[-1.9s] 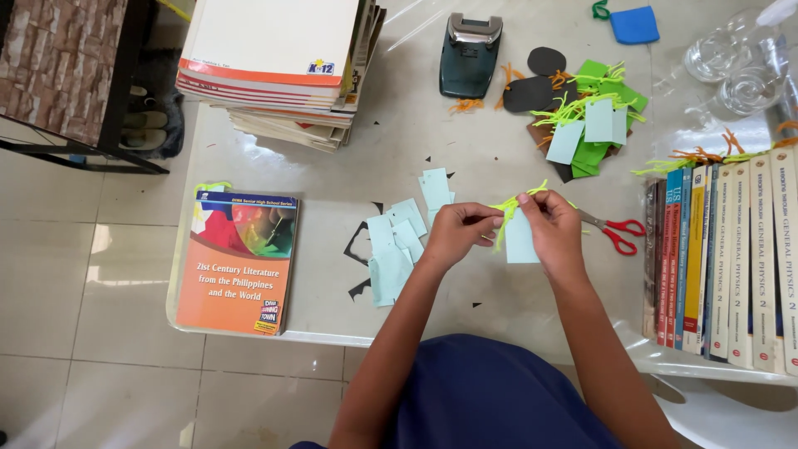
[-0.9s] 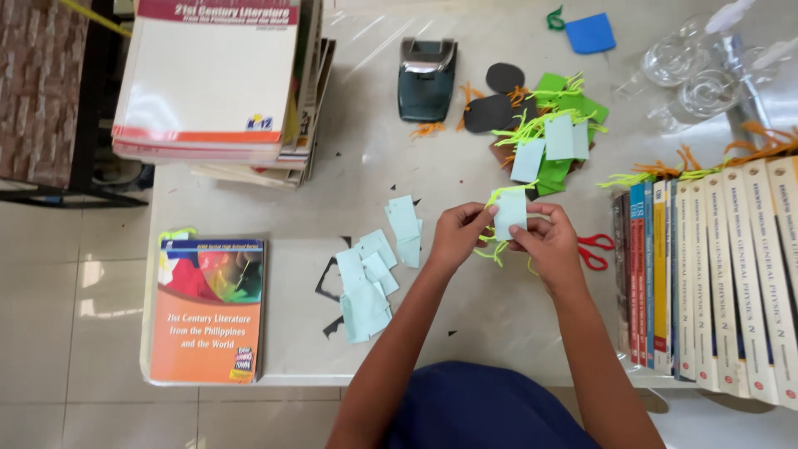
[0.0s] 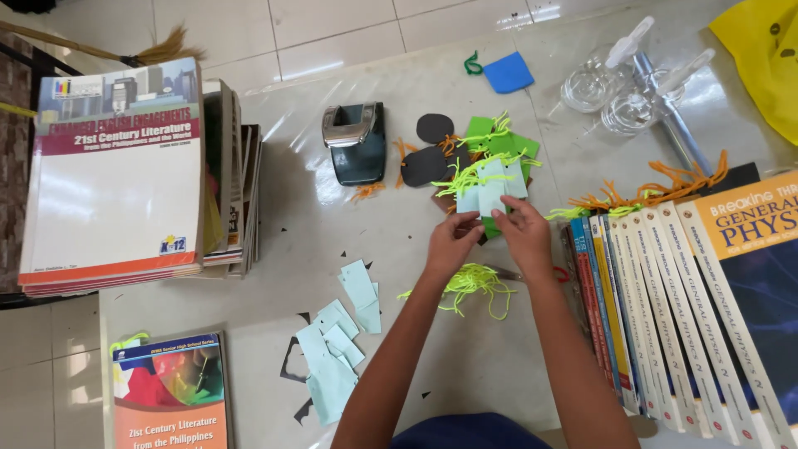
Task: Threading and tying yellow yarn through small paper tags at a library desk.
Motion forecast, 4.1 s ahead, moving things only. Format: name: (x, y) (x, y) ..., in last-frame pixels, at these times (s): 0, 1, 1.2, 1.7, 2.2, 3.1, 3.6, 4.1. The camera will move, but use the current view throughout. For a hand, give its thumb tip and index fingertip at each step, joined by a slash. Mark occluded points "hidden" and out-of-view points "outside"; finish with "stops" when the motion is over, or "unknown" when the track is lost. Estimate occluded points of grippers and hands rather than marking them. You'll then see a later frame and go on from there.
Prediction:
light blue paper tag with yellow yarn tie: (491, 195) (493, 215) stops
bundle of yellow yarn pieces: (471, 282) (483, 272) (480, 284) (464, 291) (458, 302) (457, 313) (445, 319) (454, 324)
left hand: (481, 229)/(479, 217) (464, 293)/(465, 269) (477, 277)/(485, 268) (451, 331)/(451, 314) (471, 324)/(475, 319) (449, 311)/(457, 310) (463, 329)/(462, 321) (444, 307)/(453, 304)
right hand: (498, 214)/(504, 200) (511, 267)/(507, 263) (498, 282)/(495, 284) (494, 292)/(492, 295) (490, 303)/(487, 303) (465, 329)/(466, 324) (462, 314)/(459, 308) (453, 330)/(453, 321)

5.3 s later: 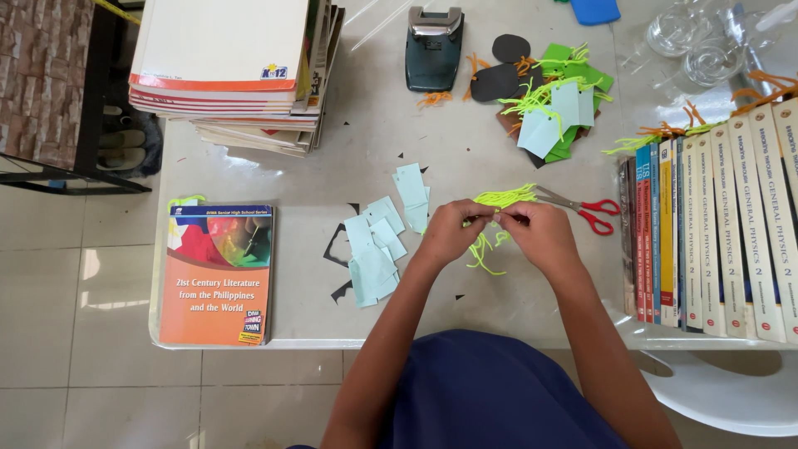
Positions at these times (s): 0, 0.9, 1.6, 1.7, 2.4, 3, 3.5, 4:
single yellow yarn strand: hidden (483, 219) (482, 204) (481, 205) (469, 207) (442, 225) (409, 240) (411, 240)
left hand: (487, 219)/(493, 210) (468, 185)/(470, 189) (479, 198)/(478, 195) (480, 197)/(479, 194) (481, 210)/(481, 196) (437, 226)/(429, 228) (377, 264)/(359, 251) (365, 240)/(362, 244)
right hand: (498, 219)/(502, 214) (496, 246)/(501, 240) (488, 201)/(480, 209) (489, 202)/(482, 209) (494, 203)/(490, 209) (449, 226)/(449, 225) (412, 240)/(416, 239) (412, 241)/(416, 239)

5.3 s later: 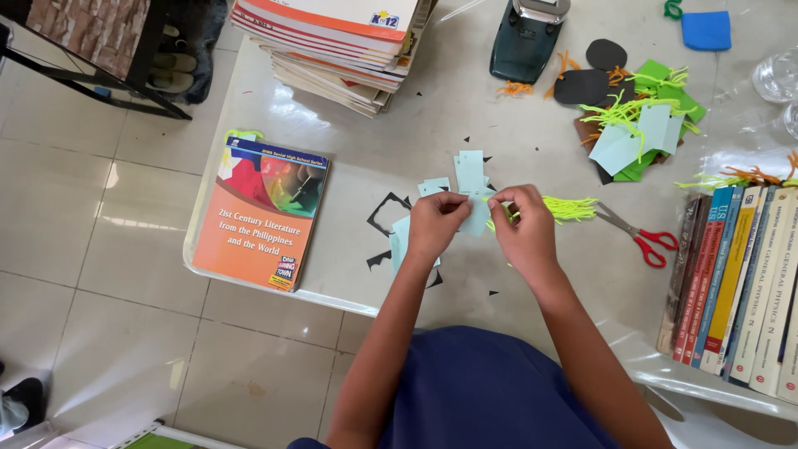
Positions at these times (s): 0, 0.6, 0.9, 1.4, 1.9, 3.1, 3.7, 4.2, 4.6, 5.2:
single yellow yarn strand: (489, 200) (490, 197) (490, 200) (489, 205) (490, 209) (489, 217) (494, 203) (505, 192) (525, 205) (532, 206)
light blue paper tag: (474, 216) (479, 218) (487, 223) (508, 228) (477, 234) (477, 231) (482, 218) (489, 229) (495, 239) (502, 235)
left hand: (468, 205)/(466, 200) (477, 213)/(474, 205) (470, 207)/(481, 211) (487, 206)/(489, 200) (485, 202)/(480, 201) (478, 203)/(478, 208) (476, 191)/(481, 194) (506, 197)/(508, 194) (516, 202)/(516, 199) (526, 212)/(522, 213)
right hand: (491, 203)/(495, 201) (492, 204)/(496, 199) (498, 205)/(499, 204) (502, 206)/(502, 203) (494, 213)/(496, 208) (492, 242)/(498, 215) (514, 211)/(521, 211) (525, 215)/(519, 206) (532, 208)/(532, 196) (533, 213)/(523, 192)

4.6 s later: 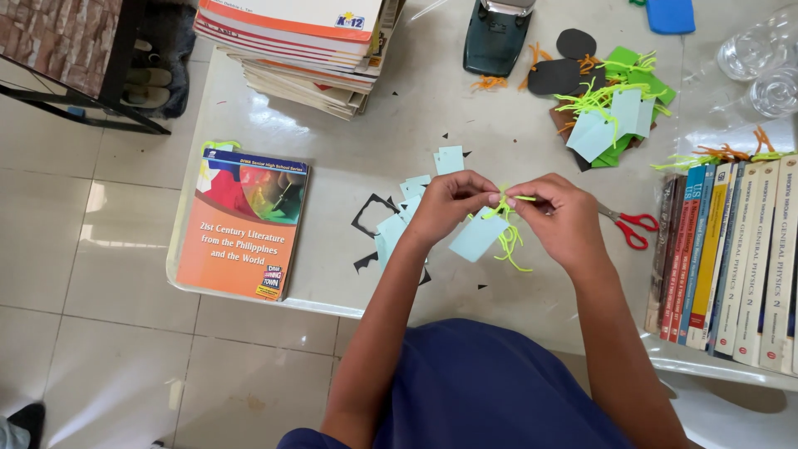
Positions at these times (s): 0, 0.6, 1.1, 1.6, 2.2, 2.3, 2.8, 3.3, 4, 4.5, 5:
single yellow yarn strand: (504, 200) (510, 200) (497, 192) (488, 193) (502, 195) (500, 196) (491, 197) (494, 191) stops
light blue paper tag: (478, 236) (484, 231) (489, 228) (512, 232) (504, 234) (505, 234) (503, 231) (513, 233) (496, 229) (494, 229) (491, 225)
right hand: (511, 202)/(510, 190) (512, 208)/(501, 188) (508, 205)/(512, 197) (498, 208)/(495, 197) (496, 207)/(509, 189) (498, 204)/(506, 192) (493, 207)/(496, 197) (500, 201)/(503, 193) (503, 199)/(504, 194) (512, 197)/(504, 193) (517, 192)/(512, 197)

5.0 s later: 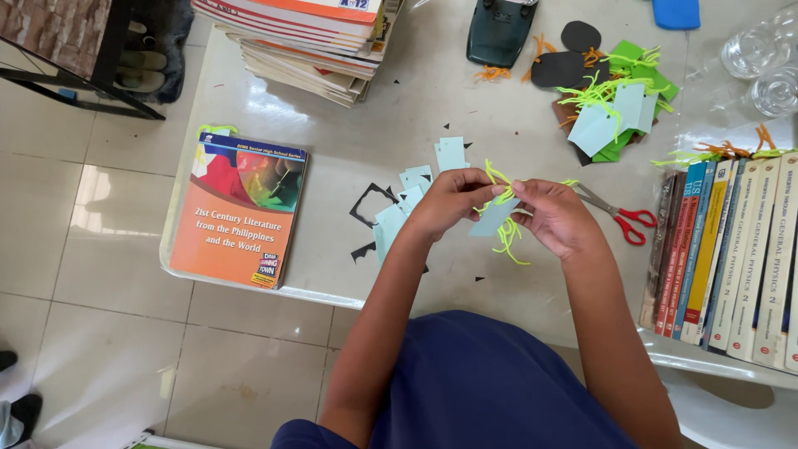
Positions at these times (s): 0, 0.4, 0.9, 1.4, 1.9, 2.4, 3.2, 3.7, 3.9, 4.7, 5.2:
left hand: (500, 189)/(498, 195) (500, 183)/(495, 188) (502, 177)/(509, 184) (500, 188)/(498, 186) (496, 186)/(495, 183) (497, 185)/(502, 187) (499, 189)/(499, 184) (501, 190)/(504, 182) (499, 190)/(500, 183) stops
right hand: (521, 185)/(516, 191) (507, 194)/(506, 189) (505, 194)/(507, 194) (506, 189)/(513, 186) (502, 199)/(501, 186) (501, 197)/(502, 193) (506, 188)/(518, 177) (510, 192)/(509, 163) (510, 189)/(506, 179) (511, 193)/(520, 190) (519, 191)/(510, 176)

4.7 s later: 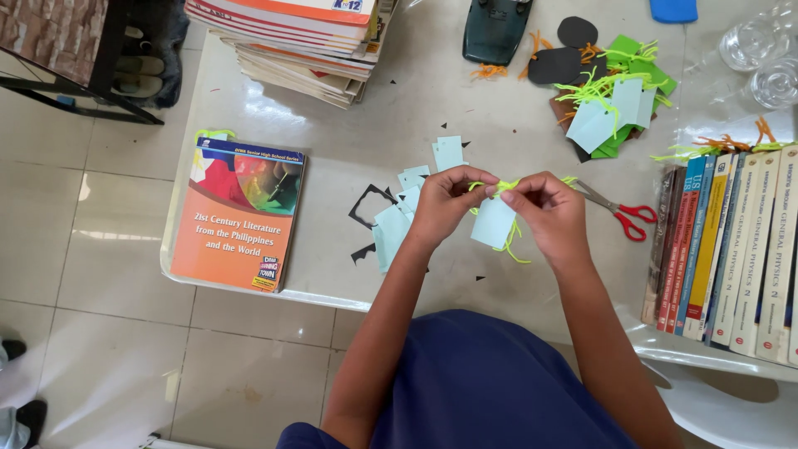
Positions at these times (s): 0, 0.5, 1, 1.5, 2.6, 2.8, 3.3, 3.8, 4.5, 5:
light blue paper tag: (493, 223) (494, 222) (500, 222) (498, 223) (519, 202) (511, 205) (493, 223) (499, 229) (500, 214) (490, 208)
left hand: (491, 189)/(494, 181) (490, 187)/(493, 179) (493, 189)/(493, 182) (493, 190)/(493, 180) (461, 170)/(462, 163) (474, 175)/(477, 156) (487, 181)/(489, 177) (490, 181)/(489, 170) (490, 183)/(489, 186) (492, 186)/(495, 180)
right hand: (507, 195)/(516, 192) (516, 192)/(506, 178) (507, 192)/(514, 186) (508, 191)/(511, 176) (558, 173)/(554, 180) (549, 176)/(548, 181) (501, 210)/(514, 181) (502, 215)/(508, 199) (523, 184)/(522, 182) (506, 195)/(514, 180)

